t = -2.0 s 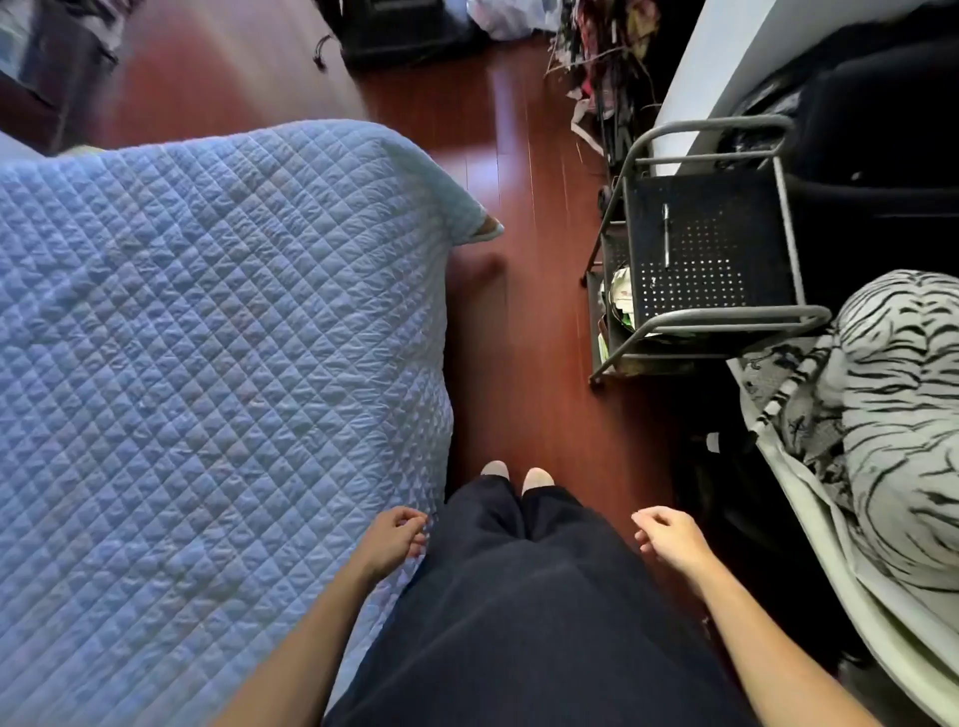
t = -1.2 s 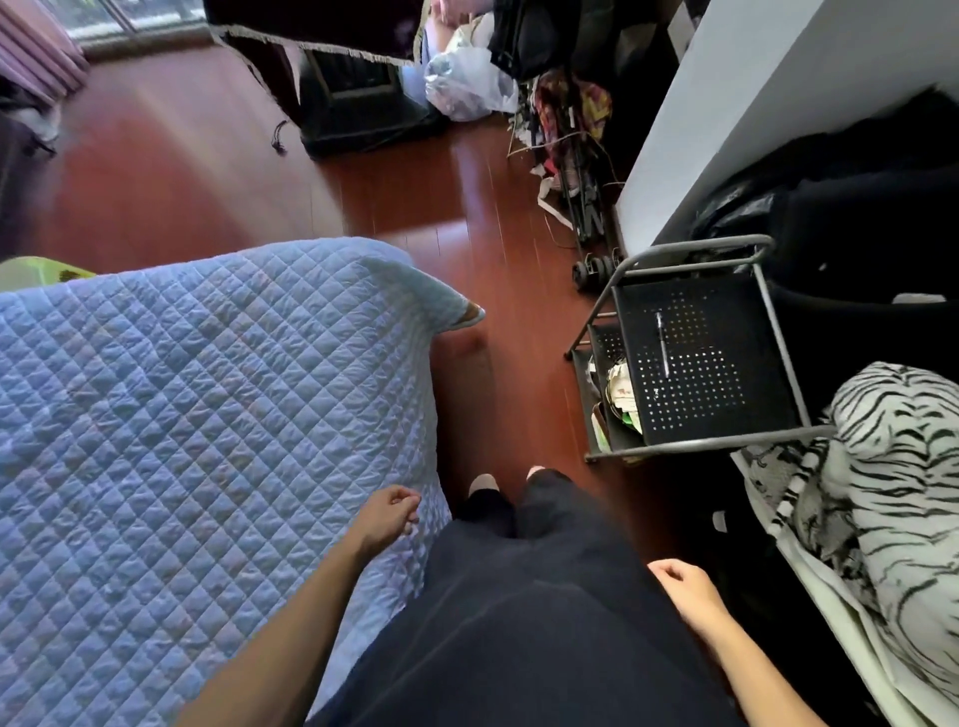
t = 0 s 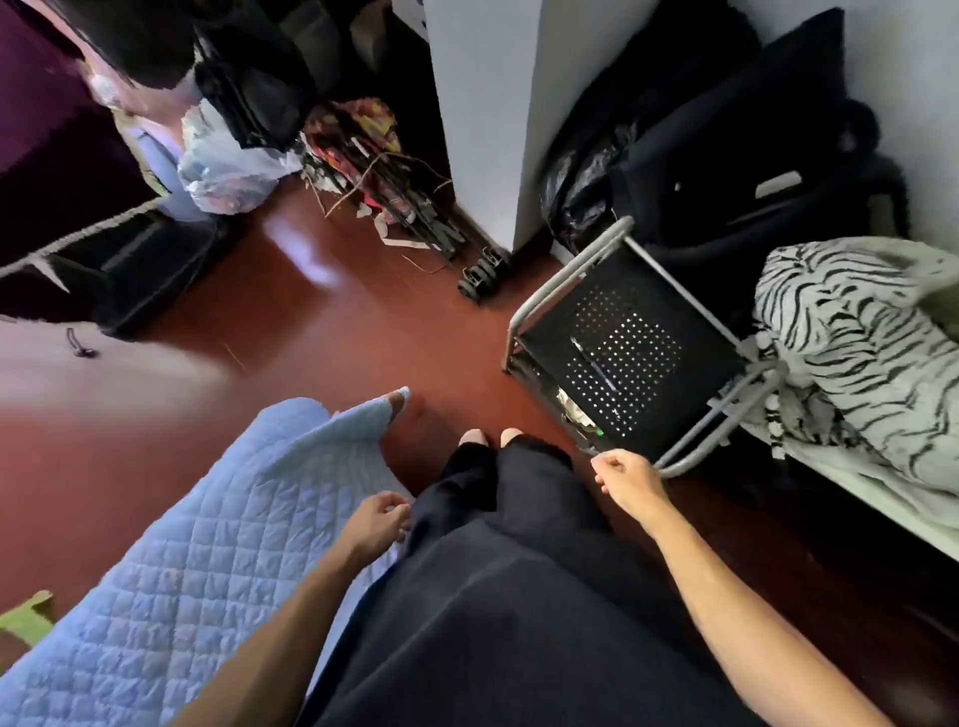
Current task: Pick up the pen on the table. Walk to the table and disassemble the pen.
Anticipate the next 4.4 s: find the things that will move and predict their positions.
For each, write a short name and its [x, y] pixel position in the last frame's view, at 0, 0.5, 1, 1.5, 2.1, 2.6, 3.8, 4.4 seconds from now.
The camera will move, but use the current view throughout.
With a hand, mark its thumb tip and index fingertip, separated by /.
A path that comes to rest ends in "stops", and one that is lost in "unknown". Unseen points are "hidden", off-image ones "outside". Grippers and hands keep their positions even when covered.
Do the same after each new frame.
black pen barrel: [595, 366] [595, 366] [597, 364] [605, 359] [549, 383] [433, 351] [95, 169] outside
clear pen cap with clip: [577, 346] [577, 346] [579, 345] [589, 337] [520, 343] [398, 330] [54, 169] outside
left hand: [400, 515]/[409, 523] [457, 448]/[462, 455] [492, 434]/[498, 440] [481, 431]/[485, 440] [410, 493]/[422, 496] [376, 596]/[375, 597] [122, 391]/[125, 388] outside
right hand: [598, 470]/[592, 478] [614, 402]/[611, 402] [588, 365]/[598, 361] [599, 359]/[604, 363] [540, 375]/[535, 372] [425, 352]/[424, 352] [79, 172]/[76, 174] outside

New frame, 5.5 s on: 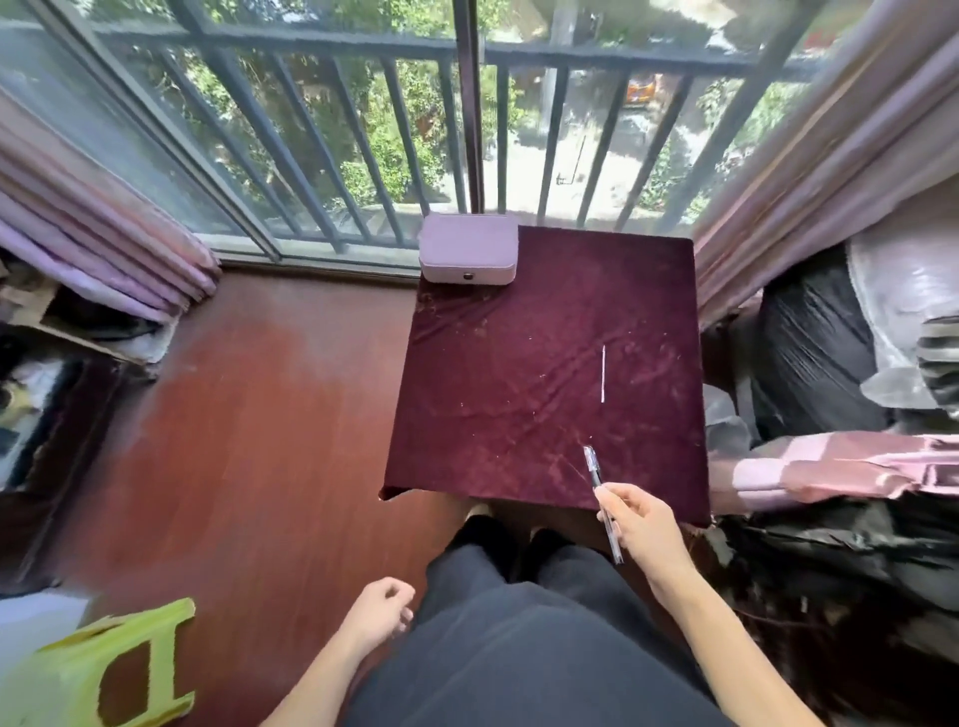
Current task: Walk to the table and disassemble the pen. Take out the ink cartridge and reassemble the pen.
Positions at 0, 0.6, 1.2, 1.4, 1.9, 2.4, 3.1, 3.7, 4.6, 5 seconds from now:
black pen barrel: [605, 511] [570, 482] [533, 459] [534, 454] [529, 438] [524, 425] [517, 412] [498, 415] [511, 421] [524, 432]
clear pen cap with clip: [592, 460] [568, 430] [534, 420] [535, 422] [536, 418] [531, 407] [526, 390] [510, 363] stops
small metal pen tip cone: hidden hidden hidden hidden hidden hidden hidden [499, 395] [515, 399] [532, 412]
left hand: [403, 600]/[410, 611] [527, 450]/[538, 464] [538, 434]/[548, 444] [539, 434]/[547, 441] [533, 430]/[541, 430] [526, 411]/[535, 424] [522, 400]/[528, 403] [502, 404]/[508, 397] [515, 409]/[520, 406] [529, 422]/[533, 426]
right hand: [597, 493]/[591, 496] [569, 467]/[562, 469] [538, 456]/[537, 450] [551, 440]/[547, 435] [543, 421]/[537, 421] [537, 414]/[532, 415] [531, 391]/[528, 392] [512, 357]/[510, 358] [531, 398]/[527, 400] [538, 417]/[533, 417]

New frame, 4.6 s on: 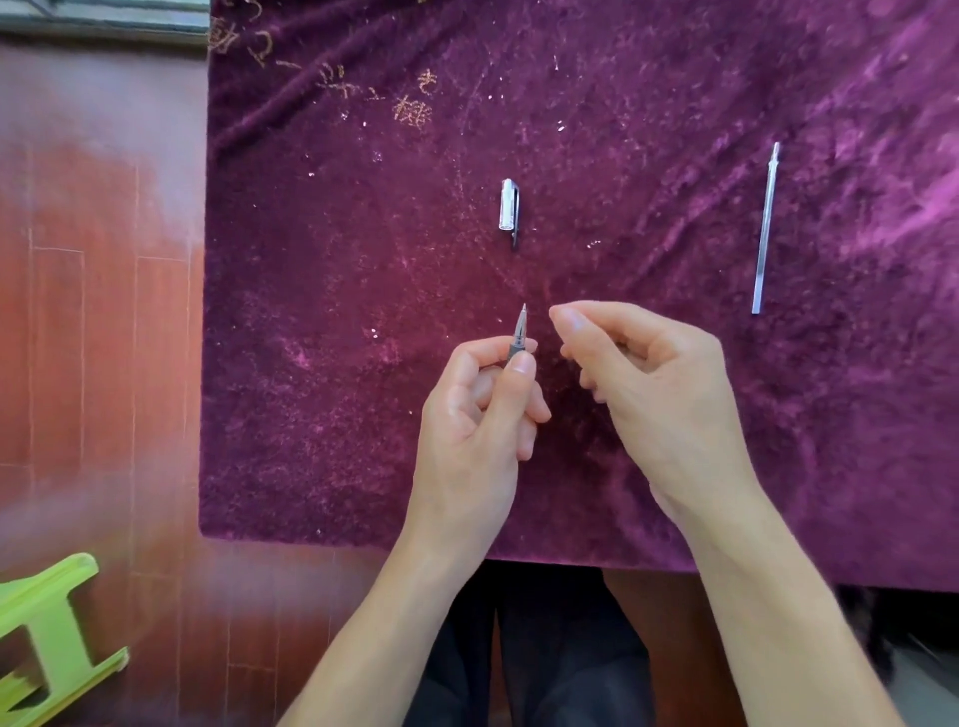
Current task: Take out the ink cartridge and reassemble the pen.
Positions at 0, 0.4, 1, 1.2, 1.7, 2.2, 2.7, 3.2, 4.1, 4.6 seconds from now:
black pen barrel: [509, 393] [548, 425] [553, 436] [557, 440] [574, 447] [579, 443] [587, 438] [591, 429] [516, 383] [510, 373]
small metal pen tip cone: [521, 322] [571, 359] [581, 382] [587, 388] [604, 391] [605, 387] [612, 381] [628, 360] [559, 219] [555, 215]
left hand: [521, 356]/[537, 345] [564, 396]/[575, 402] [575, 422]/[578, 420] [572, 424]/[582, 428] [587, 430]/[580, 428] [585, 415]/[605, 428] [588, 408]/[610, 422] [594, 404]/[612, 402] [512, 352]/[535, 346] [505, 339]/[528, 336]
right hand: [570, 318]/[556, 324] [590, 375]/[574, 373] [586, 376]/[584, 394] [592, 382]/[588, 395] [609, 380]/[605, 388] [611, 381]/[601, 387] [626, 382]/[601, 379] [649, 357]/[615, 351] [562, 222]/[560, 216] [559, 215]/[559, 203]

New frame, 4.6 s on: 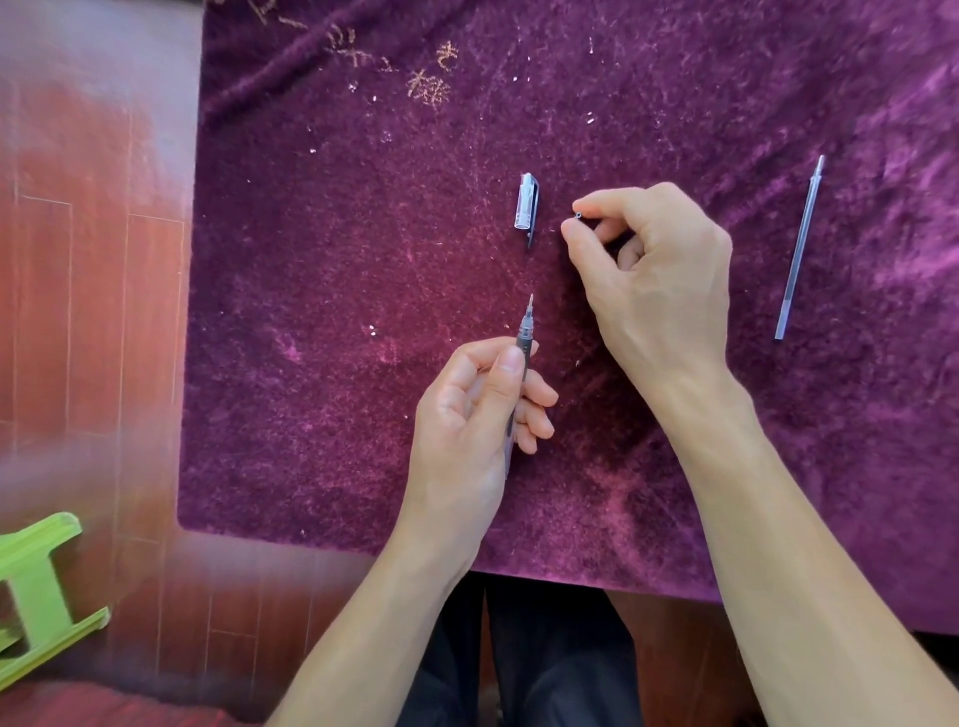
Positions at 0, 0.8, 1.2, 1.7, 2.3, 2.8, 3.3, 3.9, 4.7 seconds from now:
black pen barrel: [517, 390] [542, 416] [578, 455] [610, 477] [624, 467] [610, 445] [598, 439] [579, 432] [527, 422]
thin ink cartridge: [529, 307] [564, 335] [602, 386] [668, 401] [840, 321] [917, 262] [910, 265] [897, 271] [897, 271]
thin ink cartridge: [800, 247] [800, 247] [800, 247] [800, 247] [800, 247] [800, 247] [800, 247] [801, 252] [664, 289]
left hand: [515, 354]/[538, 350] [541, 382]/[564, 385] [576, 424]/[599, 435] [615, 447]/[636, 458] [632, 435]/[653, 446] [614, 400]/[641, 412] [603, 391]/[635, 411] [581, 392]/[610, 406] [525, 397]/[550, 402]
right hand: [581, 219]/[583, 205] [618, 315]/[597, 320] [624, 399]/[607, 397] [706, 345]/[698, 359] [903, 227]/[891, 248] [945, 175]/[917, 199] [942, 175]/[911, 177] [812, 169]/[818, 191] [746, 234]/[739, 252]

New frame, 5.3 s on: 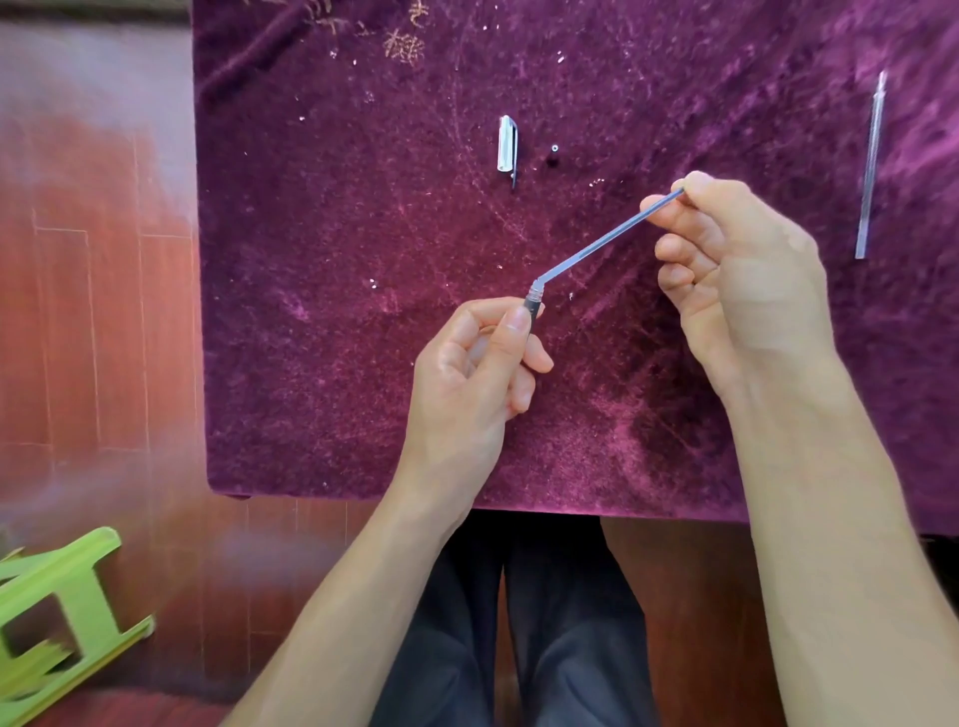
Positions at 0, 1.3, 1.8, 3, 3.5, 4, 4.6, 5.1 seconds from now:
black pen barrel: [518, 342] [551, 359] [545, 354] [497, 292] [494, 285] [515, 293] [533, 303] [530, 308]
small metal pen tip cone: [553, 153] [553, 153] [553, 153] [553, 153] [554, 152] [571, 184] [565, 210] [554, 238]
thin ink cartridge: [614, 234] [595, 259] [572, 281] [510, 214] [507, 210] [537, 221] [556, 237] hidden
left hand: [517, 315]/[537, 319] [548, 333]/[567, 334] [543, 331]/[562, 324] [492, 269]/[514, 268] [490, 262]/[514, 263] [514, 270]/[533, 276] [530, 281]/[550, 286] [530, 284]/[549, 284]
right hand: [685, 187]/[679, 199] [633, 200]/[623, 206] [598, 261]/[582, 263] [563, 163]/[567, 140] [558, 149]/[555, 141] [590, 178]/[574, 173] [582, 211]/[565, 195] [571, 244]/[559, 219]

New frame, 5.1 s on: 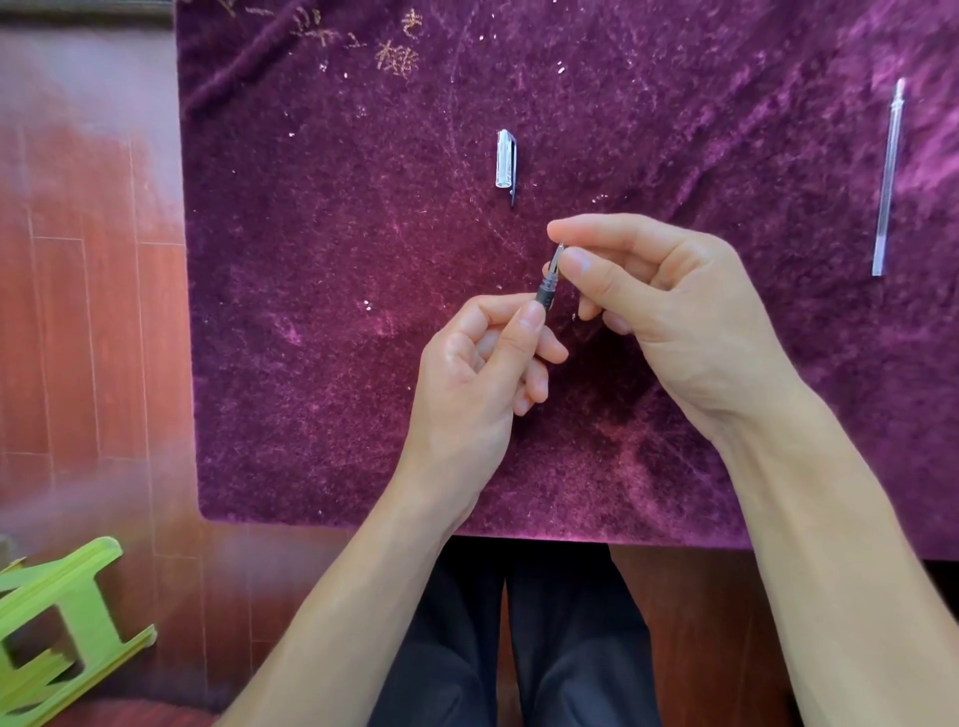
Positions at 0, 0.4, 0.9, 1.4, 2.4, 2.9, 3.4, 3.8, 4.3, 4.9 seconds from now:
black pen barrel: [530, 334] [532, 338] [539, 348] [548, 379] [537, 362] [524, 365] [529, 379] [518, 354] [492, 352] [449, 345]
small metal pen tip cone: [556, 259] [555, 266] [559, 275] [574, 281] [558, 267] [544, 274] [543, 276] [543, 269] [496, 252] [450, 242]
left hand: [531, 310]/[551, 309] [530, 313]/[550, 313] [530, 324]/[551, 325] [540, 329]/[582, 329] [523, 320]/[565, 318] [507, 324]/[552, 324] [519, 333]/[574, 337] [505, 325]/[537, 326] [482, 331]/[508, 297] [449, 327]/[456, 284]
right hand: [574, 266]/[561, 240] [567, 273]/[543, 272] [569, 284]/[551, 286] [583, 289]/[559, 297] [580, 271]/[538, 274] [564, 280]/[522, 276] [554, 282]/[519, 287] [549, 285]/[520, 283] [531, 183]/[519, 162] [493, 158]/[489, 118]

